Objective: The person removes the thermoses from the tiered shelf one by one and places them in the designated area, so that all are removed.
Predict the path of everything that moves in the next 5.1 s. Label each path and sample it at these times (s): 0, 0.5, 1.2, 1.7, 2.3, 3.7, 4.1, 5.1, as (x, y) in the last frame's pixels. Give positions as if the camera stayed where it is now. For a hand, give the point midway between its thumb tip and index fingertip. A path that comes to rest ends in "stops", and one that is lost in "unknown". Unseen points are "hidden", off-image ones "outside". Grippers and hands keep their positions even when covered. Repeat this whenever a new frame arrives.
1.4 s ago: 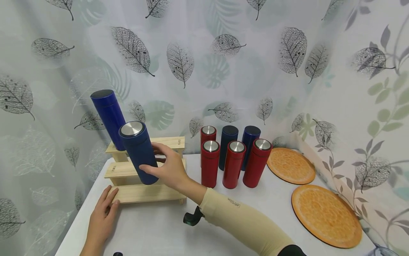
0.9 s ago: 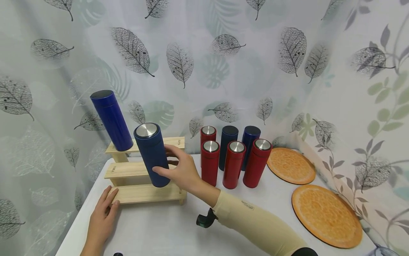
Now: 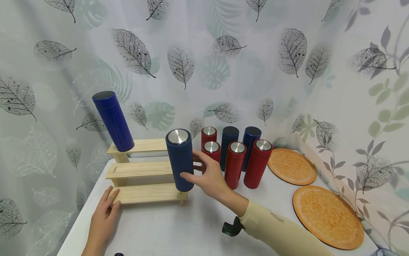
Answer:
navy thermos with silver lid: (181, 161) (191, 165) (198, 176) (204, 181) (209, 185) (212, 186) stops
right hand: (185, 162) (195, 167) (202, 177) (207, 182) (212, 186) (215, 188) (215, 188) (220, 188)

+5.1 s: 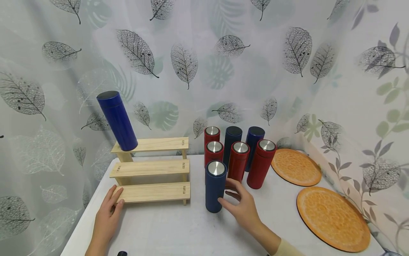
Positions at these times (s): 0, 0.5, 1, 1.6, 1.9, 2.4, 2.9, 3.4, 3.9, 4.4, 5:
right hand: (223, 189) (234, 177) (225, 158) (206, 134) (195, 122) (178, 107) (160, 98) (148, 98) (139, 101) (133, 106) (128, 115)

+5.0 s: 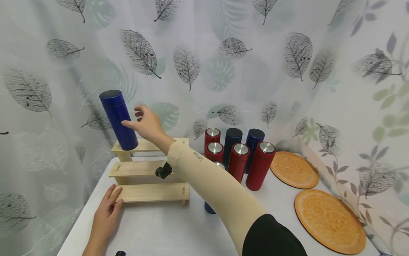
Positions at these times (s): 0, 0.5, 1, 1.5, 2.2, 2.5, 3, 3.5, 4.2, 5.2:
glossy blue thermos with black top: (120, 120) (120, 120) (118, 120) (118, 121) (120, 120) (124, 123) (139, 135) (160, 143) (182, 161) (228, 172)
right hand: (130, 114) (125, 116) (122, 119) (122, 120) (123, 120) (127, 123) (142, 137) (164, 146) (186, 163) (233, 172)

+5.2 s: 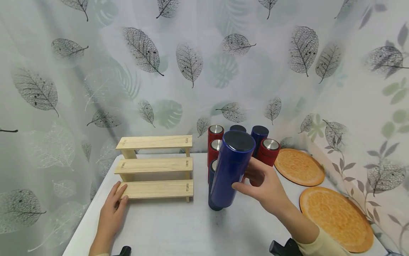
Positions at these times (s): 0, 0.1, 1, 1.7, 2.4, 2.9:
glossy blue thermos with black top: (231, 169) (237, 169) (256, 171) (251, 179) (249, 184) (249, 184)
right hand: (236, 170) (241, 170) (260, 173) (255, 179) (254, 183) (253, 185)

